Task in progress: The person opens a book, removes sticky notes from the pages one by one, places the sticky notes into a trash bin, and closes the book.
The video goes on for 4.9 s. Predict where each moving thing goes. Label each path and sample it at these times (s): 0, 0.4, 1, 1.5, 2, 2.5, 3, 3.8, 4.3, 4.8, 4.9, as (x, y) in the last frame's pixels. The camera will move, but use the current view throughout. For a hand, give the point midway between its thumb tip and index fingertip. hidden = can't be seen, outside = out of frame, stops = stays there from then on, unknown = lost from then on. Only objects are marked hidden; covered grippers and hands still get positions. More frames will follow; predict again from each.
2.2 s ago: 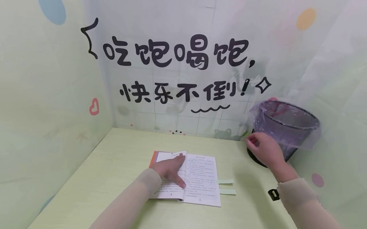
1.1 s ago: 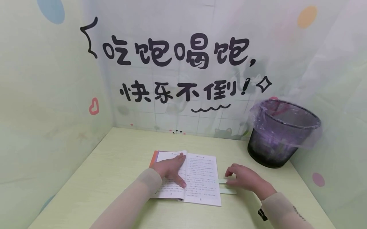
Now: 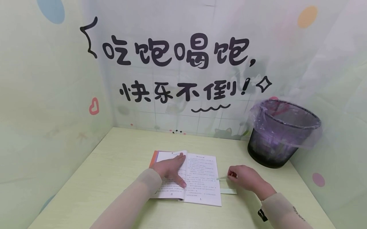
pale green sticky strip: (224, 178) (228, 172) (244, 145) (267, 118) (292, 109) hidden hidden hidden hidden hidden hidden
right hand: (224, 178) (226, 176) (238, 152) (265, 123) (290, 114) (288, 119) (247, 140) (217, 178) (214, 178) (215, 176) (214, 174)

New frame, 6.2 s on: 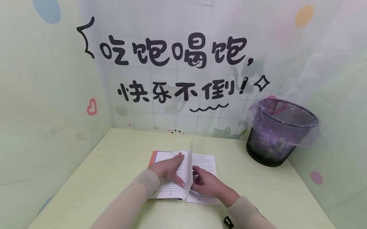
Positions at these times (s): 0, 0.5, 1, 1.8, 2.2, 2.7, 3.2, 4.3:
left hand: (180, 169) (173, 168) (161, 163) (175, 159) (180, 172) stops
right hand: (183, 177) (178, 179) (176, 179) (176, 179) (176, 179) (176, 178) (179, 178) (202, 180)

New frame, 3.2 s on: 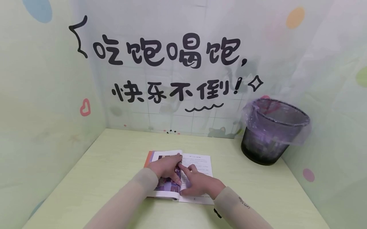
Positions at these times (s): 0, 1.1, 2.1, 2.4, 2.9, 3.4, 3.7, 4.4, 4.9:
purple square sticky note: (188, 181) (188, 181) (195, 181) (194, 181) (193, 180) (191, 179) (193, 179) (195, 176) (196, 174)
right hand: (174, 178) (198, 180) (195, 184) (195, 184) (193, 182) (191, 181) (194, 180) (198, 177) (200, 176)

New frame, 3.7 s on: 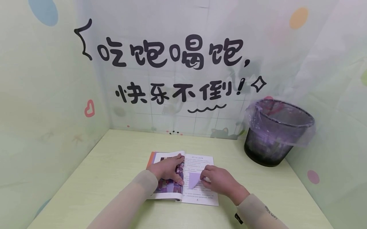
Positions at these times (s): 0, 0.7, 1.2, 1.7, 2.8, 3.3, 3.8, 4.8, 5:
purple square sticky note: (196, 179) (198, 177) (199, 175) (199, 174) (256, 116) (282, 108) hidden hidden hidden
right hand: (197, 181) (201, 178) (203, 177) (205, 175) (261, 121) (286, 115) (287, 119) (229, 167) (224, 180)

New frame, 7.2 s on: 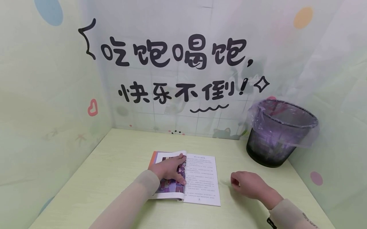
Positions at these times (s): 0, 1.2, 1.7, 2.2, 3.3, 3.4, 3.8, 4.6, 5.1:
orange paperback book: hidden hidden (183, 178) (161, 172) (160, 173) (160, 173) (160, 173) (163, 173) (176, 176)
pale green sticky strip: (227, 183) (281, 110) hidden hidden hidden hidden hidden hidden hidden
right hand: (229, 185) (280, 117) (285, 122) (263, 145) (243, 154) (239, 154) (220, 159) (201, 176) (201, 179)

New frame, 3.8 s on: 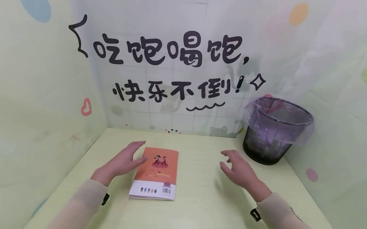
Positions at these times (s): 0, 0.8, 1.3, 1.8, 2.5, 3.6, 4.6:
orange paperback book: (155, 172) (159, 173) (172, 175) (184, 178) (185, 178) (223, 171) hidden
left hand: (141, 150) (143, 174) (155, 177) (165, 179) (167, 179) (170, 167) unknown
right hand: (216, 158) (198, 175) (197, 178) (197, 180) (198, 181) (210, 156) unknown

